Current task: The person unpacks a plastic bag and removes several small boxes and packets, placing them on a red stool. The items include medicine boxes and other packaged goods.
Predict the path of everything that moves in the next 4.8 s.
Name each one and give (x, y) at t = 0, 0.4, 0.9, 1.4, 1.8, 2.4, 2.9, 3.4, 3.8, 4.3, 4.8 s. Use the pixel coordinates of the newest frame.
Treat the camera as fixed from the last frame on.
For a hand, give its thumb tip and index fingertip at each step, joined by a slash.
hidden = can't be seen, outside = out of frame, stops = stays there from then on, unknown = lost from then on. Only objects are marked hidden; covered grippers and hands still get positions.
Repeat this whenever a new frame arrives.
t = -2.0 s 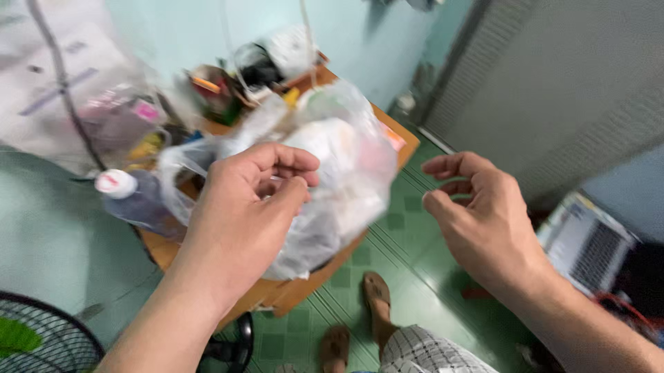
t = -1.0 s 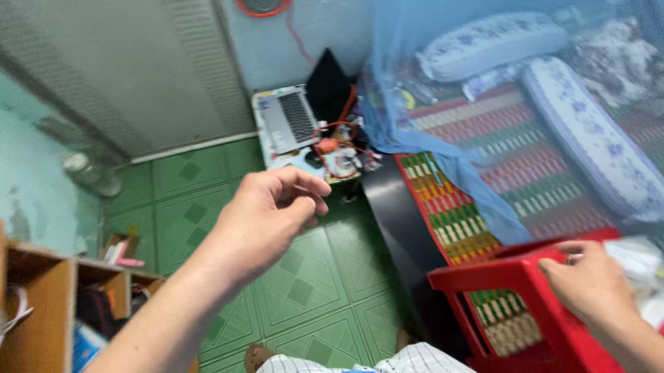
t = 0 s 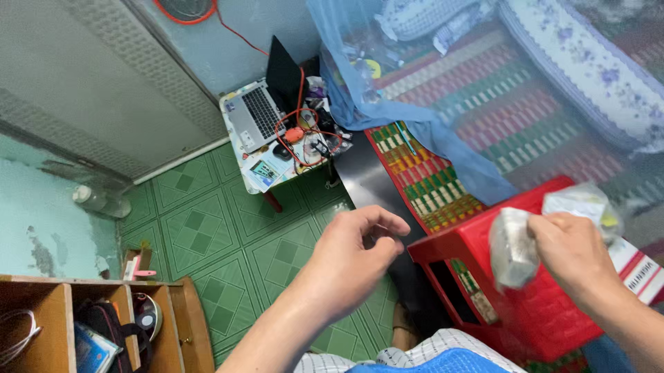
white and blue box wrapped in clear plastic: (514, 249) (304, 264) outside outside outside outside stops
small plastic bag with yellow and white items: (583, 209) (583, 209) (583, 209) (583, 209) (583, 209) (583, 209) (583, 209) (583, 209) (583, 209) (583, 209) (545, 201)
left hand: (395, 243)/(402, 235) (288, 315)/(261, 253) outside outside outside outside outside outside (207, 297)/(216, 290) (375, 237)/(378, 231) (396, 237)/(399, 228)
right hand: (533, 224)/(536, 245) (352, 213)/(340, 232) outside outside outside outside outside (310, 306)/(310, 306) (551, 291)/(560, 291) (547, 286)/(550, 265) (526, 217)/(518, 213)

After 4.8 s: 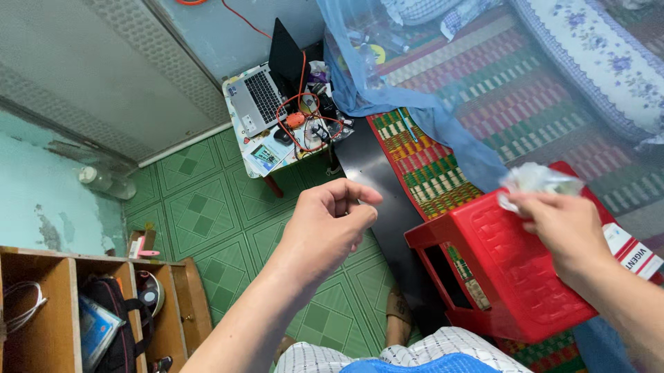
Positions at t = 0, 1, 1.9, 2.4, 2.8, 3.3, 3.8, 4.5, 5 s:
small plastic bag with yellow and white items: (542, 183) outside outside outside outside stops
red and white medicine box: (630, 254) hidden hidden hidden hidden hidden hidden (587, 266) (560, 232)
left hand: (373, 214)/(377, 206) outside outside outside outside outside outside (360, 362)/outside (361, 369)/outside
right hand: (520, 200)/(513, 197) outside outside outside outside outside (343, 342)/(351, 348) (557, 269)/(574, 287) (530, 239)/(553, 252)

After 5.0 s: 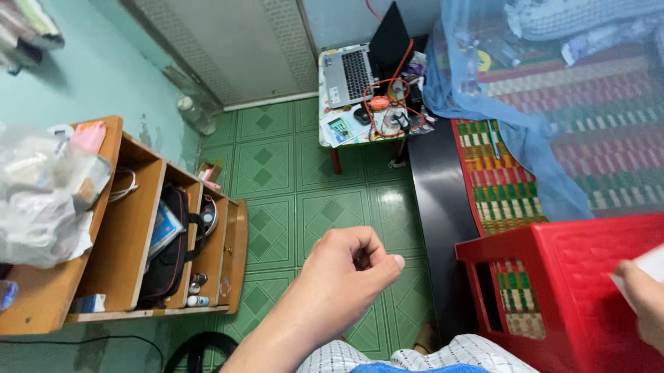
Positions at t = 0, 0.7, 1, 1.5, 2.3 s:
red and white medicine box: (643, 271) (8, 300) outside outside outside
left hand: (399, 262)/(375, 279) outside/(28, 322) outside outside outside
right hand: (600, 271)/(624, 296) (40, 336)/(87, 271) outside outside outside

